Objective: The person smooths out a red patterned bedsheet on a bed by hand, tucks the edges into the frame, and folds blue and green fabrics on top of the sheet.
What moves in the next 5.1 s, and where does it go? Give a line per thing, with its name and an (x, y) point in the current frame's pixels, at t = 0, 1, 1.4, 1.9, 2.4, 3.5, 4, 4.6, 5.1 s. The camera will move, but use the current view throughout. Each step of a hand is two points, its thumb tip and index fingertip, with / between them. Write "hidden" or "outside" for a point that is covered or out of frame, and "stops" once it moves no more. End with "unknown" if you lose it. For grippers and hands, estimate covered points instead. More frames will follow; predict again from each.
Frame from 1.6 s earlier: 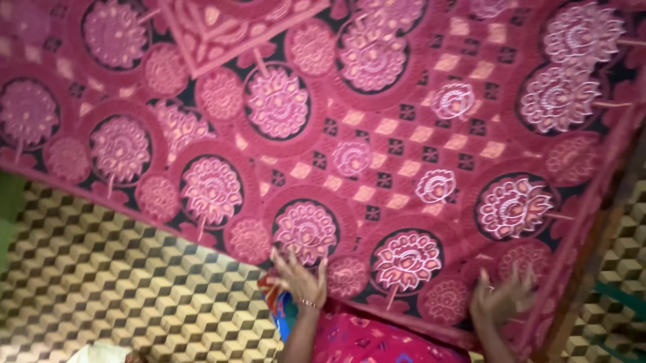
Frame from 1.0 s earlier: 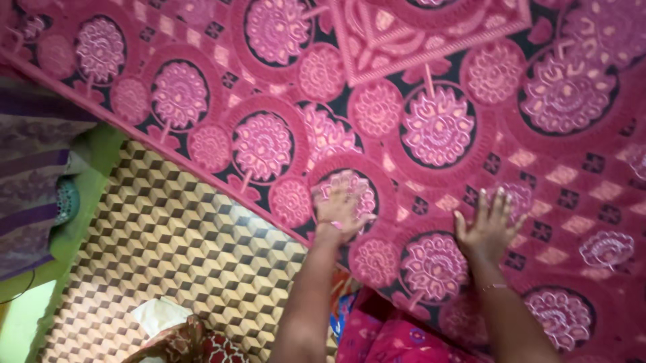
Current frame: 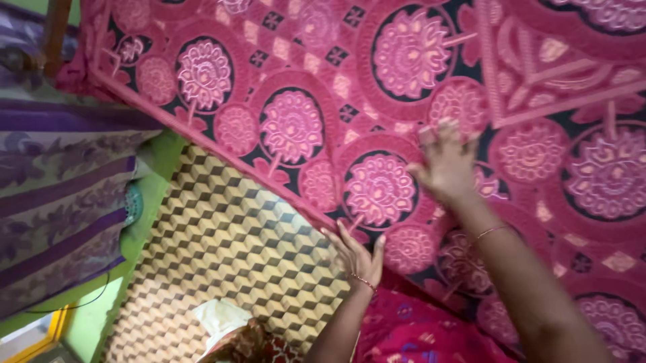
red floral patterned bedsheet: (424, 131) (309, 64) (238, 63) (197, 49) (238, 51) (269, 50) outside outside outside
left hand: (388, 232)/(335, 217) (205, 106)/(172, 90) (208, 97)/(200, 68) (99, 96)/(94, 95) (123, 110)/(116, 111) (148, 100)/(151, 102) (111, 38)/(94, 23) (123, 35)/(117, 35) (91, 9)/(104, 22)
right hand: (410, 166)/(426, 129) (323, 78)/(342, 41) (174, 169)/(168, 155) (194, 66)/(202, 42) (196, 67)/(203, 46) (202, 66)/(208, 43) (103, 12)/outside outside outside

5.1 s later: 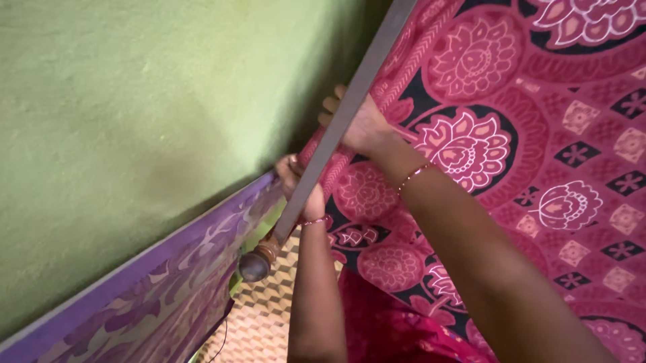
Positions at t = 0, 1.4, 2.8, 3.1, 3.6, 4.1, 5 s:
red floral patterned bedsheet: (515, 166) (482, 177) (510, 177) (519, 180) (550, 187) (602, 214) outside
left hand: (293, 159)/(297, 162) (343, 189)/(329, 170) (351, 196)/(332, 176) (347, 185)/(324, 165) (341, 229)/(319, 202) (400, 201)/(381, 162) (357, 186)/(325, 159)
right hand: (331, 125)/(334, 124) (346, 158)/(341, 143) (355, 168)/(345, 149) (343, 162)/(334, 137) (560, 121)/(606, 83) (379, 261)/(381, 233) outside

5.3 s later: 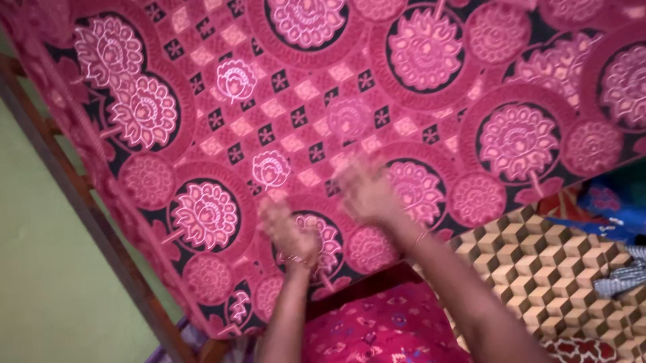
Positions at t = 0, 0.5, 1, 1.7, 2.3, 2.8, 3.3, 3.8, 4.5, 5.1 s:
red floral patterned bedsheet: (323, 131) (346, 111) (340, 136) (296, 222) (312, 216) (319, 215) (316, 213) (318, 203) (298, 194) (312, 180)
left hand: (311, 220)/(276, 201) (301, 248)/(271, 235) (271, 263)/(246, 262) (308, 286)/(284, 265) (278, 317)/(264, 316) (253, 313)/(250, 306) (247, 314)/(250, 302) (254, 308)/(255, 297) (247, 321)/(252, 316) (447, 243)/(446, 218)
right hand: (351, 199)/(348, 184) (442, 162)/(452, 140) unknown

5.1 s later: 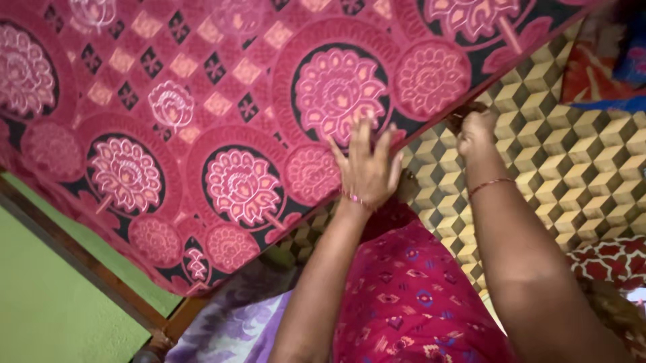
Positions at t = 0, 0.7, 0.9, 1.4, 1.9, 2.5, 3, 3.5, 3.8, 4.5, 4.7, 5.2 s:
red floral patterned bedsheet: (232, 116) (257, 53) (257, 60) (261, 47) (288, 23) (280, 11) outside outside outside outside outside outside
left hand: (401, 155)/(388, 122) (414, 126)/(397, 77) (412, 128)/(396, 80) (412, 128)/(397, 81) (407, 132)/(391, 87) (407, 127)/(393, 83) (402, 127)/(389, 86) (397, 132)/(381, 95) (400, 128)/(383, 93) outside outside outside
right hand: (466, 103)/(462, 96) (492, 95)/(477, 86) (505, 90)/(477, 84) (540, 75)/(479, 70) (517, 84)/(484, 87) (491, 77)/(477, 91) (552, 34)/(544, 25) (560, 21)/(555, 16) (562, 32)/(552, 26) outside outside outside

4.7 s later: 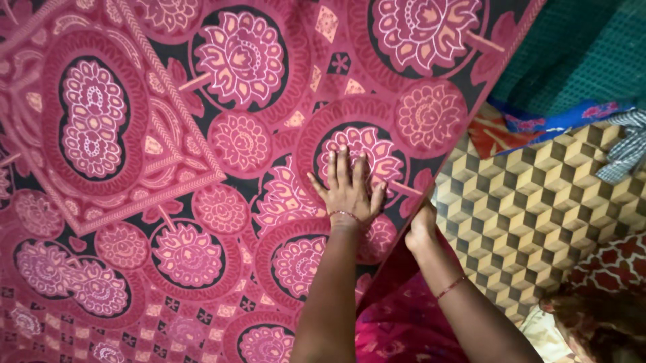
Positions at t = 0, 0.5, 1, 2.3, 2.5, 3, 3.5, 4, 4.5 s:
red floral patterned bedsheet: (222, 171) (219, 175) (215, 171) (267, 46) (255, 30) (274, 28) (257, 57) (259, 60) (265, 54)
left hand: (382, 184)/(361, 156) (380, 180)/(359, 153) (383, 182)/(361, 154) (401, 58)/(369, 51) stops
right hand: (421, 189)/(408, 182) (414, 185)/(405, 180) (420, 187)/(404, 186) (512, 17)/(508, 23) (509, 21)/(497, 23) (539, 36)/(541, 26) (488, 47)/(478, 38) (501, 45)/(486, 40) (501, 50)/(486, 43)

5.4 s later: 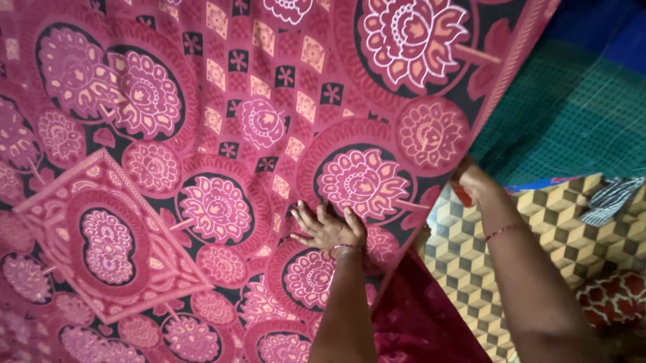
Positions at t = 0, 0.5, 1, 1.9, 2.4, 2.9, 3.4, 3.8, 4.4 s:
red floral patterned bedsheet: (232, 171) (235, 139) (250, 55) outside outside outside outside outside outside
left hand: (346, 206)/(322, 200) (346, 205)/(319, 199) (347, 209)/(321, 204) outside outside outside outside outside outside
right hand: (441, 157)/(435, 148) (513, 55)/(499, 57) (518, 50)/(512, 43) outside outside outside outside outside outside

